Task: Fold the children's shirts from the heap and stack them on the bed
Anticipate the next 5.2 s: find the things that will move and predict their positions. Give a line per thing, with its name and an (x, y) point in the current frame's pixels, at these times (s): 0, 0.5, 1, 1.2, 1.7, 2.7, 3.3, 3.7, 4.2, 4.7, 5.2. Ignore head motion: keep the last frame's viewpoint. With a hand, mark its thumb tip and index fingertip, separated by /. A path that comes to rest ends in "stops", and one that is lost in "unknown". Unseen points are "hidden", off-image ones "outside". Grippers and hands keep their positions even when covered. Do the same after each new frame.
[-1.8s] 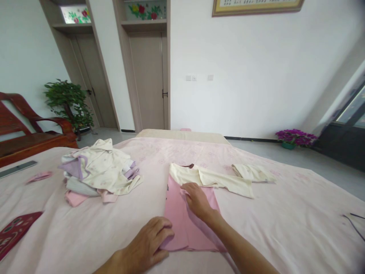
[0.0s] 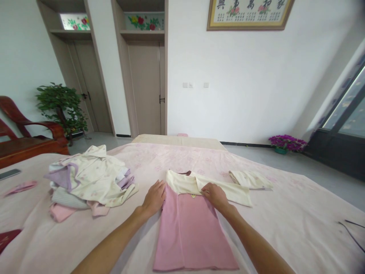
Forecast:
left hand: (165, 192)/(167, 185) (169, 181)/(169, 176) (167, 175)/(167, 180) (167, 174)/(167, 178) (167, 172)/(167, 176) (166, 172)/(166, 175) (165, 170)/(164, 170) (176, 183)/(170, 175) (192, 224)/(189, 202) (188, 211)/(185, 196) (190, 203)/(191, 194)
right hand: (204, 191)/(203, 192) (186, 213)/(183, 214) (179, 231)/(181, 232) (182, 214)/(182, 218) (163, 234)/(167, 236) (169, 236)/(174, 235) (167, 240)/(173, 239) (166, 247)/(171, 242) (216, 204)/(212, 202) (251, 197)/(254, 195) (237, 189)/(235, 192)

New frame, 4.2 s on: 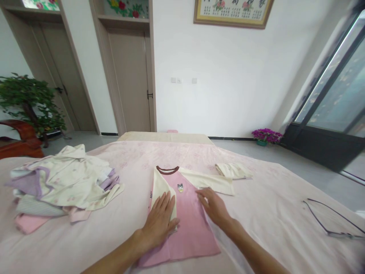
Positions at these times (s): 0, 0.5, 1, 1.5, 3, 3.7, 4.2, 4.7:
pink shirt with cream sleeves: (180, 209) (181, 208) (182, 211) (180, 212) (171, 210) (170, 204) stops
left hand: (178, 217)/(175, 197) (175, 205)/(172, 191) (176, 198)/(177, 189) (176, 181)/(177, 181) (169, 183)/(174, 177) (179, 211)/(182, 213) (179, 217)/(182, 220) (182, 209)/(183, 212)
right hand: (201, 196)/(197, 195) (233, 186)/(236, 184) (221, 180)/(219, 183) (204, 201)/(204, 194) (191, 192)/(189, 187) (183, 173)/(181, 173) (182, 172)/(181, 167) (183, 169)/(184, 164)

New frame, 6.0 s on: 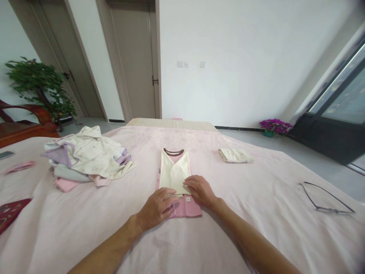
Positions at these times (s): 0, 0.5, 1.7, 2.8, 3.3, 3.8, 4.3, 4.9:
pink shirt with cream sleeves: (176, 180) (175, 180) (175, 181) (176, 181) (175, 172) (175, 171) (175, 171) (171, 176)
left hand: (174, 207)/(180, 200) (177, 217)/(183, 217) (172, 215)/(179, 197) (158, 201)/(162, 201) (159, 176)/(160, 177) (158, 178)/(159, 172) (159, 183)/(166, 179) (158, 167)/(157, 172)
right hand: (188, 187)/(182, 184) (188, 208)/(186, 211) (190, 207)/(183, 194) (193, 203)/(186, 197) (192, 172)/(194, 180) (196, 174)/(197, 169) (191, 183)/(184, 178) (190, 169)/(187, 167)

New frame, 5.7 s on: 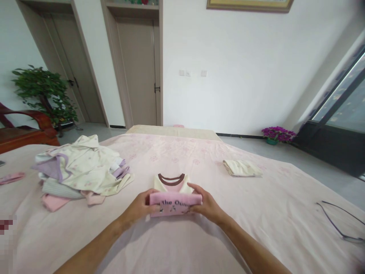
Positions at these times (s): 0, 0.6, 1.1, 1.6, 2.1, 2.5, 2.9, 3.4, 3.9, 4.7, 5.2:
pink shirt with cream sleeves: (173, 198) (173, 220) (173, 225) (174, 237) (174, 234) (173, 203) (173, 199) (172, 201) (173, 203) (174, 195) (174, 188)
left hand: (162, 207)/(164, 198) (157, 237)/(158, 218) (153, 261)/outside outside outside (161, 184)/(164, 186) (162, 182)/(161, 184) (161, 192)/(152, 180) (161, 204)/(158, 188) (159, 183)/(157, 185) unknown
right hand: (189, 208)/(187, 186) (192, 235)/(192, 218) (201, 251)/(194, 253) outside (199, 272)/outside (188, 183)/(181, 187) (181, 184)/(181, 182) (184, 189)/(185, 183) (188, 193)/(195, 183) (191, 186)/(190, 188) (186, 176)/(187, 175)

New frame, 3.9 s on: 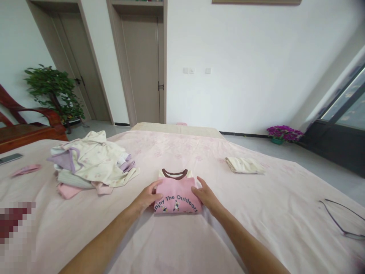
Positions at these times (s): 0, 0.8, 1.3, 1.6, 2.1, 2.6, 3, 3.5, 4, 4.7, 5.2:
pink shirt with cream sleeves: (177, 195) (178, 188) (178, 182) (178, 182) (184, 186) stops
left hand: (165, 195)/(163, 182) (164, 176)/(161, 178) unknown
right hand: (191, 186)/(198, 178) (194, 180)/(193, 182) (189, 171)/(191, 170) (190, 174)/(190, 171) (208, 194)/(201, 190) (207, 182)/(198, 175) (191, 187)/(189, 177) (174, 192)/(171, 192) (181, 180)/(177, 179) (199, 183)/(194, 179) (200, 195)/(202, 186)

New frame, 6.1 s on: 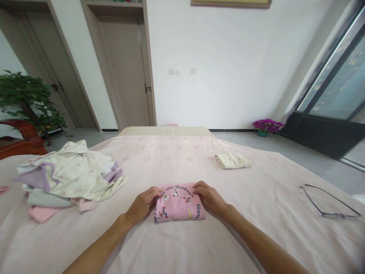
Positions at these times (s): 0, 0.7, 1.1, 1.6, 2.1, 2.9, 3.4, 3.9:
pink shirt with cream sleeves: (179, 203) (179, 200) (188, 198) (215, 183) (238, 158) (235, 158) (235, 157) (238, 157)
left hand: (158, 197)/(162, 200) (169, 188)/(161, 175) (177, 181)/(172, 167) (169, 181)/(164, 174) (164, 186)/(162, 178) (166, 187)/(166, 182) (166, 187)/(167, 181) (164, 185)/(167, 180)
right hand: (199, 195)/(192, 196) (180, 192)/(174, 181) (188, 190)/(183, 189) (219, 175)/(211, 169) (244, 157)/(246, 154) (238, 157)/(240, 154) (238, 155)/(243, 149) (219, 163)/(217, 156)

